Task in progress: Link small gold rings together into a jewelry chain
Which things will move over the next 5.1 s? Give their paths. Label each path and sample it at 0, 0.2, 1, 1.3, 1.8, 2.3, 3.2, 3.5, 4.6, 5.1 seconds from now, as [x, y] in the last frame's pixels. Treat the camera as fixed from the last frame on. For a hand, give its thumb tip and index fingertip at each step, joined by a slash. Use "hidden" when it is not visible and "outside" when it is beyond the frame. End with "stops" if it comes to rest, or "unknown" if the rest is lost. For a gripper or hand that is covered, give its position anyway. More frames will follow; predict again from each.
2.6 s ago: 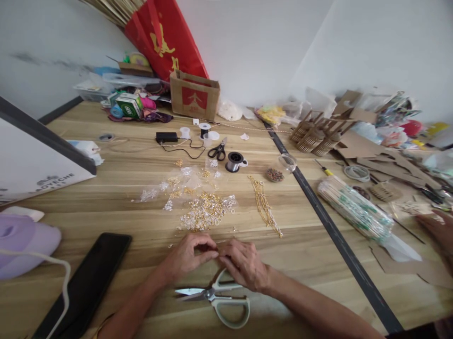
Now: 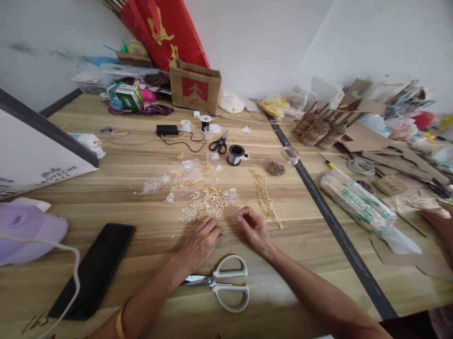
right hand: [238, 217]/[239, 222] [237, 217]/[239, 223] [229, 230]/[229, 234] [227, 230]/[228, 233] [220, 233]/[219, 234] stops

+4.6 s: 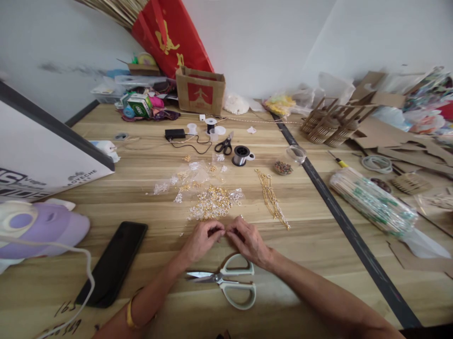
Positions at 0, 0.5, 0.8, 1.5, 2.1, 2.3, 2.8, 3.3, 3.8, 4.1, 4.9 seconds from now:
right hand: [229, 233]/[227, 235] [229, 233]/[227, 234] [229, 232]/[227, 234] [231, 238]/[230, 241] [230, 238]/[230, 241] [230, 238]/[230, 241] [230, 238]/[230, 241] [230, 237]/[230, 241] [229, 236]/[230, 240] [227, 238]/[228, 240] [226, 243]/[226, 240]

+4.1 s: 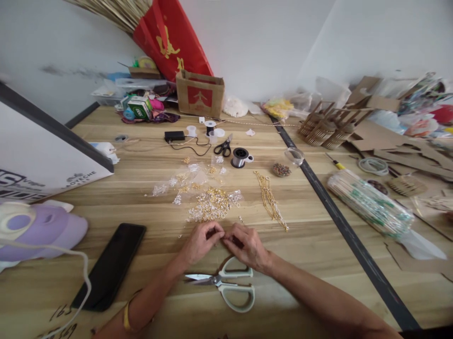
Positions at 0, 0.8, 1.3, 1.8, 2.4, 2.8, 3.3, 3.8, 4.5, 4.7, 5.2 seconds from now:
small gold ring chain piece on thin wire: [222, 239] [221, 238] [222, 239] [223, 238] [215, 235] [216, 236] [229, 236] [231, 234] [226, 237] stops
left hand: [224, 233]/[222, 239] [223, 233]/[221, 238] [224, 233]/[223, 239] [224, 233]/[224, 238] [212, 222]/[214, 222] [209, 228]/[212, 228] [226, 239]/[230, 236] [232, 235]/[231, 240] [224, 236]/[226, 241] [223, 234]/[224, 239] [221, 234]/[222, 239]
right hand: [226, 240]/[226, 242] [225, 245]/[225, 242] [227, 240]/[226, 242] [227, 238]/[227, 240] [231, 231]/[233, 235] [234, 231]/[235, 235] [235, 230]/[235, 234] [235, 234]/[234, 237] [248, 216]/[241, 216] [247, 214]/[242, 216] [248, 213]/[246, 216]

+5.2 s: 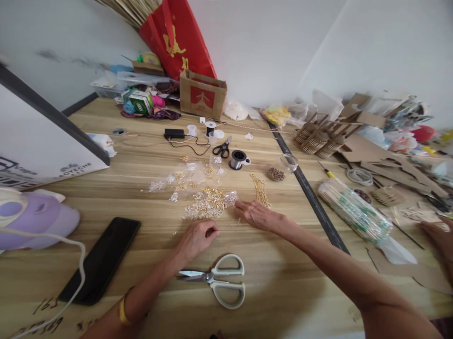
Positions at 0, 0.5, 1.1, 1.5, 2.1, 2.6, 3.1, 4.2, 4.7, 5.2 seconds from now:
left hand: [216, 233]/[217, 237] [214, 230]/[215, 234] [211, 226]/[212, 230] [211, 226]/[212, 231] [210, 225]/[211, 229] [212, 223]/[211, 228] [212, 224]/[211, 227] [221, 225]/[220, 229] [227, 228]/[221, 231] [227, 231]/[221, 235]
right hand: [243, 213]/[241, 216] [243, 215]/[240, 217] [245, 216]/[243, 219] [244, 215]/[244, 219] [244, 217]/[242, 221] [241, 218]/[240, 220] [240, 218]/[241, 221] [234, 212]/[233, 215] [231, 203]/[231, 206] [231, 202]/[231, 206]

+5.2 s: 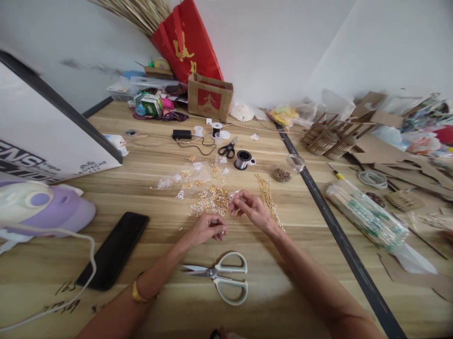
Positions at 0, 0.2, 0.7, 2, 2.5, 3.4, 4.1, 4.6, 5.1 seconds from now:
right hand: [235, 200]/[235, 204] [238, 199]/[239, 203] [243, 200]/[244, 204] [241, 199]/[241, 203] [243, 206]/[243, 208] [231, 222]/[226, 223] [231, 225]/[229, 228] [229, 226]/[227, 227] [226, 222]/[225, 224]

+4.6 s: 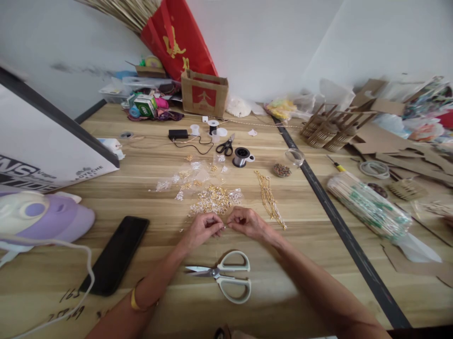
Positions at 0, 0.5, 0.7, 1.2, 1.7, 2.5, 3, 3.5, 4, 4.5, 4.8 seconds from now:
left hand: [227, 225]/[223, 229] [228, 226]/[223, 230] [228, 226]/[223, 229] [226, 223]/[224, 230] [224, 226]/[226, 217] [221, 214]/[223, 214] [228, 224]/[227, 217] [229, 223]/[225, 223] [225, 216]/[224, 221] [224, 219]/[221, 220] [222, 216]/[220, 221]

